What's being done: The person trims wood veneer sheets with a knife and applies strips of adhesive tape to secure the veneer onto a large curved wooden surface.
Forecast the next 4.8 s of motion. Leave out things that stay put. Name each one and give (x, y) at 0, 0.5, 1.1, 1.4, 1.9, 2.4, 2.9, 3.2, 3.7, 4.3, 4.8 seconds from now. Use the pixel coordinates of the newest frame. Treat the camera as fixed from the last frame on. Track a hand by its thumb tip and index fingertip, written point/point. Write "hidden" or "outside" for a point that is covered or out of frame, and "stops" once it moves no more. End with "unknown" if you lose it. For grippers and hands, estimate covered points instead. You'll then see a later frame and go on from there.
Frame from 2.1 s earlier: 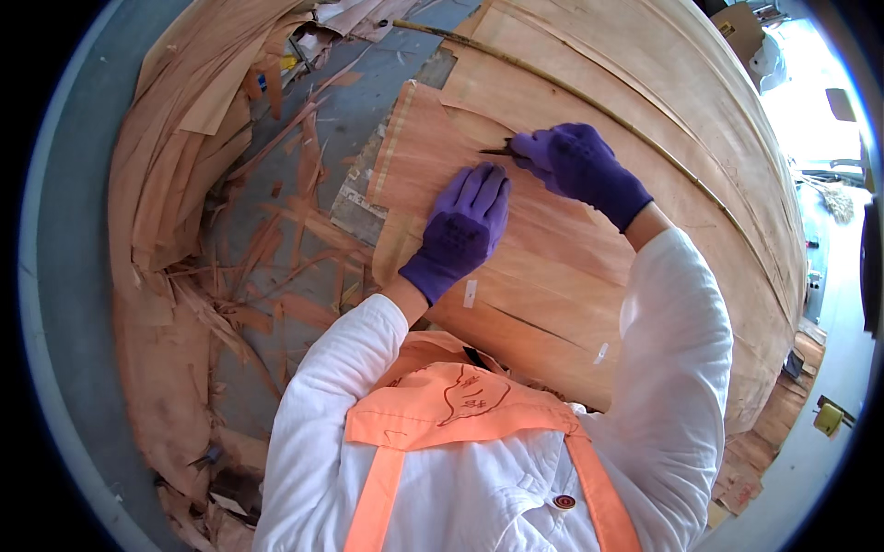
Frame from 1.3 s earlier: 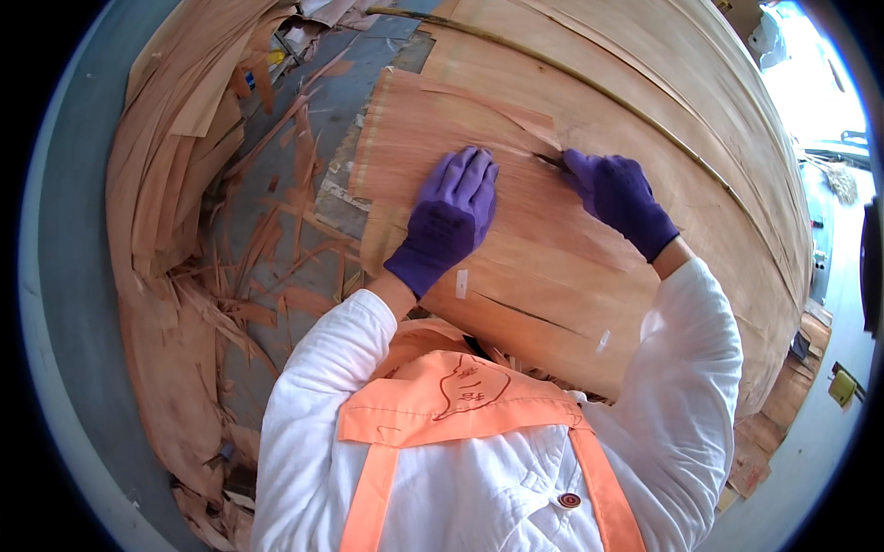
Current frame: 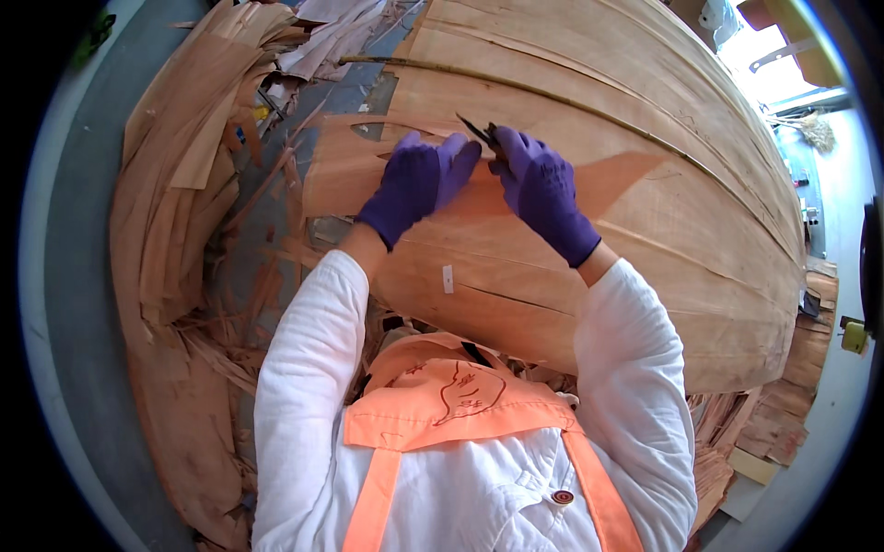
utility knife with brown handle: (486, 138) (530, 72) (726, 113) (777, 95) (788, 119) (682, 226) (612, 262) (577, 216) (536, 214) (573, 222) (509, 213)
reddish wood veneer sheet: (477, 186) (486, 107) (665, 144) stops
white adhesive tape strip: (780, 54) (780, 54) (780, 54) (780, 54) hidden (740, 193) (593, 239) (551, 194) (515, 198) (549, 215) (480, 200)
left hand: (474, 163)/(459, 153) (471, 42)/(458, 41) (435, 45)/(442, 32) (518, 54)/(529, 49) (568, 31)/(579, 26) (734, 121)/(723, 106) (582, 23)/(590, 20) (481, 181)/(502, 172) (482, 186)/(506, 169) (478, 186)/(512, 177) (422, 168)/(439, 155)
right hand: (497, 162)/(497, 135) (528, 96)/(535, 75) (705, 110)/(715, 105) (760, 73)/(758, 64) (770, 81)/(760, 71) (654, 198)/(648, 187) (590, 252)/(581, 249) (552, 209)/(543, 207) (518, 207)/(511, 216) (559, 233)/(558, 237) (489, 215)/(485, 219)

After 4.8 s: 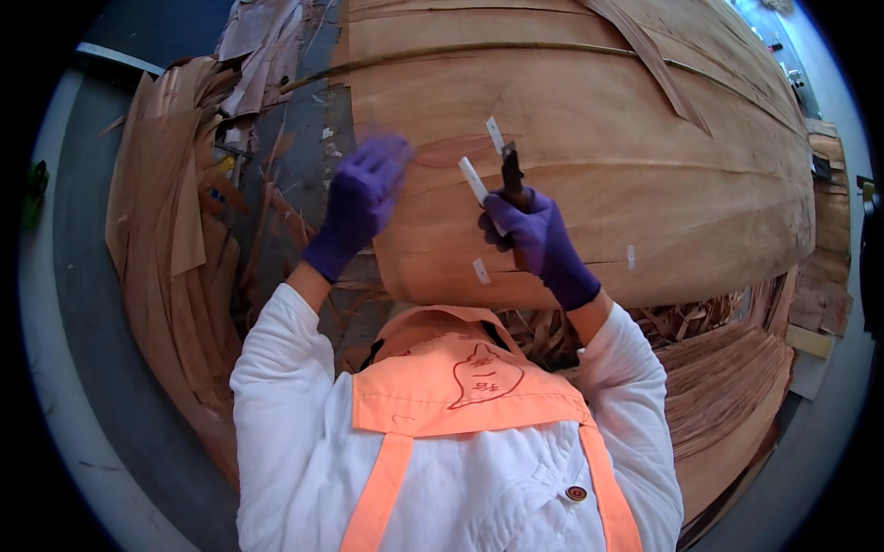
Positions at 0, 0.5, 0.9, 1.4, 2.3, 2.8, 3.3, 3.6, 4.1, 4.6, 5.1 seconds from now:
utility knife with brown handle: (514, 186) (463, 164) (458, 173) (462, 160) (595, 266) (574, 252) (567, 263) (583, 297) (737, 61) outside (752, 178)
white adhesive tape strip: (478, 188) (442, 183) (442, 183) (461, 181) (570, 258) (559, 248) (556, 258) (551, 247) (552, 243) (559, 257) (559, 257)
white adhesive tape strip: hidden hidden hidden hidden hidden hidden hidden outside outside hidden (652, 32)
left hand: (394, 171)/(408, 150) (415, 185)/(433, 156) (412, 186)/(434, 166) (407, 187)/(435, 161) (516, 266)/(538, 261) (524, 267)/(542, 261) (530, 264)/(556, 248) (522, 263)/(547, 254) (527, 259)/(553, 252) (575, 138)/(598, 96) (792, 69)/(776, 47)
right hand: (492, 198)/(489, 202) (446, 177)/(444, 187) (443, 191)/(451, 201) (467, 174)/(481, 168) (574, 266)/(576, 262) (558, 253)/(569, 260) (555, 260)/(572, 269) (571, 291)/(585, 291) (718, 43)/(728, 30) unknown

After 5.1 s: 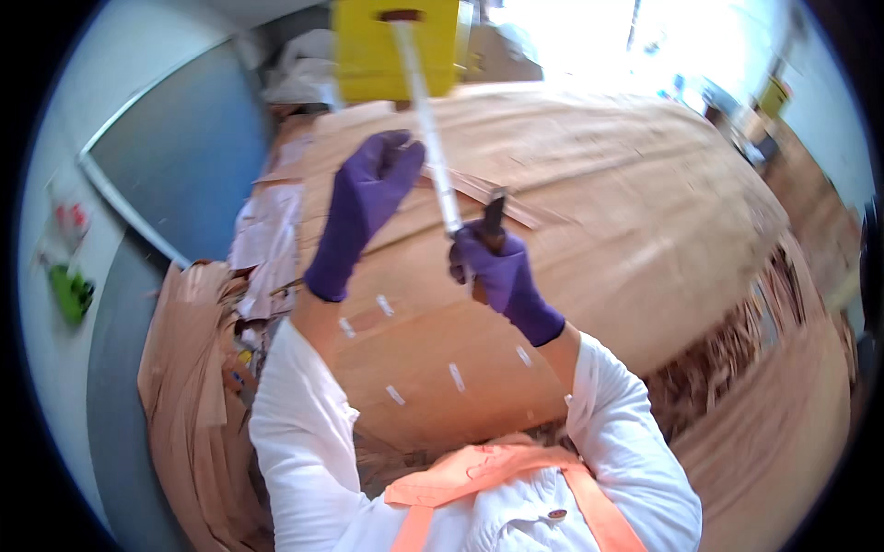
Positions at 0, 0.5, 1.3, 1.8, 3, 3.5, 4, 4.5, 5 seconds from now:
utility knife with brown handle: (492, 228) (571, 265) (630, 256) (630, 262) (650, 241) (678, 217) (679, 208) (674, 210) (663, 205)
white adhesive tape strip: (442, 186) (504, 260) (592, 266) (595, 286) (619, 263) (649, 234) (653, 215) (650, 228) (639, 227)
left hand: (413, 152)/(412, 148) (402, 145)/(408, 145) (596, 261)/(595, 243) (589, 260)/(599, 246) (629, 246)/(629, 232) (631, 234)/(632, 223) (660, 213)/(658, 204) (657, 217)/(662, 212) (652, 218)/(658, 212)
right hand: (460, 236)/(455, 236) (560, 278)/(554, 279) (621, 255)/(617, 259) (623, 267)/(621, 273) (645, 247)/(645, 251) (673, 220)/(671, 225) (672, 206)/(669, 208) (666, 214)/(665, 217) (663, 218)/(660, 219)

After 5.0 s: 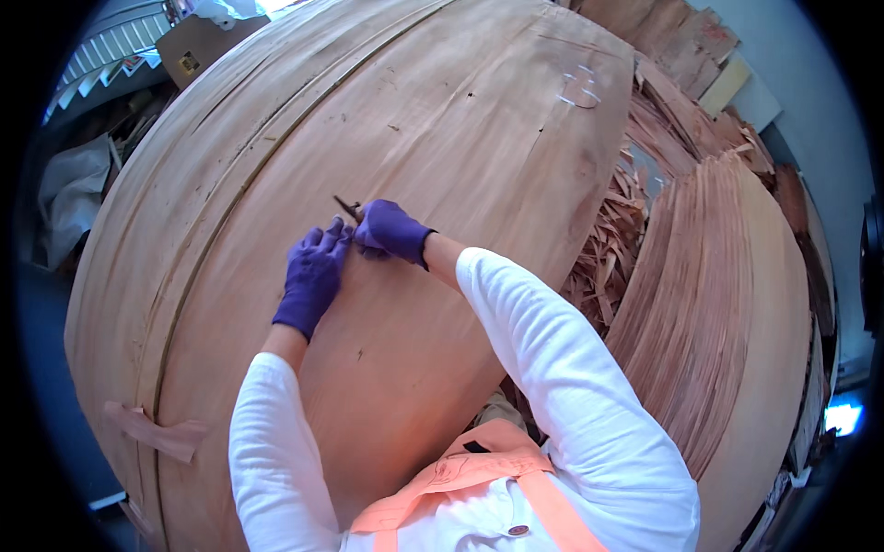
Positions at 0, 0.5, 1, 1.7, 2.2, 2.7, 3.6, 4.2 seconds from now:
utility knife with brown handle: (351, 210) (528, 186) (569, 155) (551, 130) (522, 137) (539, 132) (590, 181) (576, 233)
reddish wood veneer sheet: (156, 433) (156, 433) (156, 433) (156, 433) (156, 433) (156, 433) (162, 395) (178, 400)
white adhesive tape strip: (354, 235) (519, 178) (562, 148) (543, 125) (526, 143) hidden hidden (529, 142)
left hand: (335, 256)/(345, 232) (401, 204)/(400, 179) (511, 166)/(515, 153) (522, 171)/(521, 157) (524, 168)/(523, 155) (520, 162)/(514, 151) (191, 397)/(176, 414) (193, 417)/(190, 415)
right hand: (360, 238)/(356, 240) (516, 189)/(502, 187) (559, 159)/(551, 153) (538, 130)/(537, 130) (518, 147)/(531, 143) (528, 135)/(526, 137) (570, 183)/(569, 183) (561, 238)/(557, 234)

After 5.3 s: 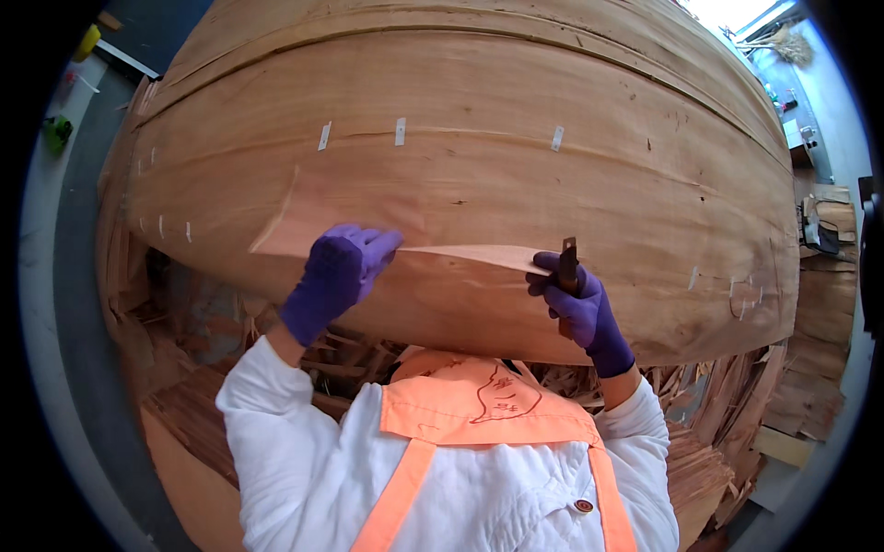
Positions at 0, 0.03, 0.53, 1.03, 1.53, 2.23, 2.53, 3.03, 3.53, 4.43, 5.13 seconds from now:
utility knife with brown handle: (568, 269) (568, 272) (523, 167) (512, 149) (476, 163) (427, 150) (461, 171) (482, 165) (497, 134) (530, 172) (517, 132)
reddish wood veneer sheet: (407, 251) (401, 251) (367, 154) (395, 143) (381, 140) (350, 142) (349, 142) (364, 141) (346, 147) (354, 143) (407, 147)
left hand: (384, 258)/(392, 237) (381, 262)/(390, 241) (370, 146)/(373, 128) (427, 173)/(427, 145) (416, 162)/(412, 136) (419, 164)/(405, 135) (418, 162)/(404, 135) (452, 179)/(450, 153) stops
right hand: (547, 285)/(539, 261) (546, 286)/(540, 263) (510, 178)/(523, 182) (506, 161)/(517, 159) (477, 179)/(489, 180) (439, 172)/(446, 164) (478, 181)/(484, 174) (506, 164)/(505, 158) (513, 137)/(513, 129) (542, 184)/(547, 177) (506, 149)/(518, 146)

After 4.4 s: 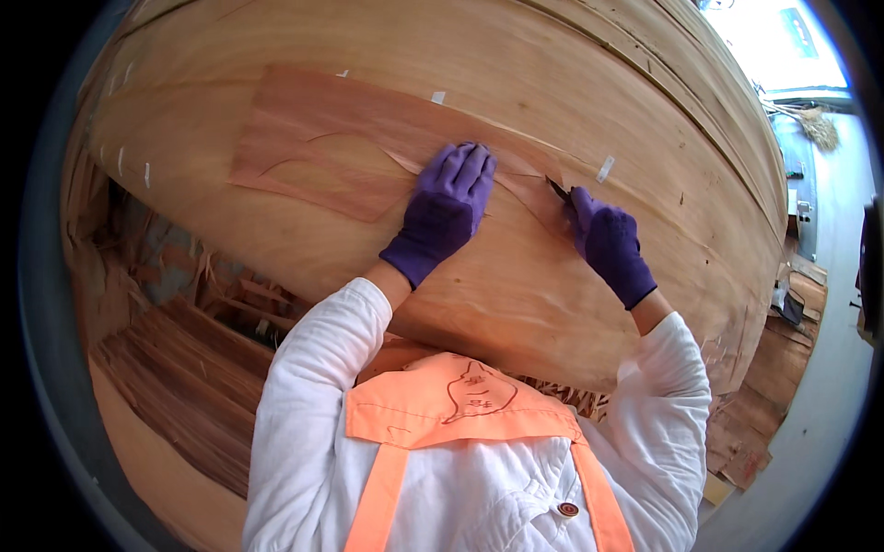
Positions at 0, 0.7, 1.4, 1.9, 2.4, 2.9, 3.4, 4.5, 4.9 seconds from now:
utility knife with brown handle: (562, 195) (564, 148) (566, 253) (658, 388) (730, 357) (752, 319) (731, 280) (682, 234) (676, 221)
reddish wood veneer sheet: (401, 141) (423, 150) (386, 160) (533, 298) (685, 329) (717, 276) (690, 258) (700, 256) (702, 257)
left hand: (482, 189)/(490, 157) (476, 187)/(489, 155) (387, 239)/(387, 207) (384, 193)/(391, 175) (647, 284)/(637, 273) (688, 229)/(681, 220) (679, 226)/(672, 206) (671, 234)/(672, 217) (669, 235)/(676, 218)
right hand: (571, 212)/(578, 205) (548, 164)/(559, 162) (558, 252)/(569, 225) (645, 379)/(668, 369) (720, 354)/(729, 349) (749, 317)/(754, 313) (727, 287)/(730, 281) (681, 250)/(682, 250) (678, 240)/(678, 239)

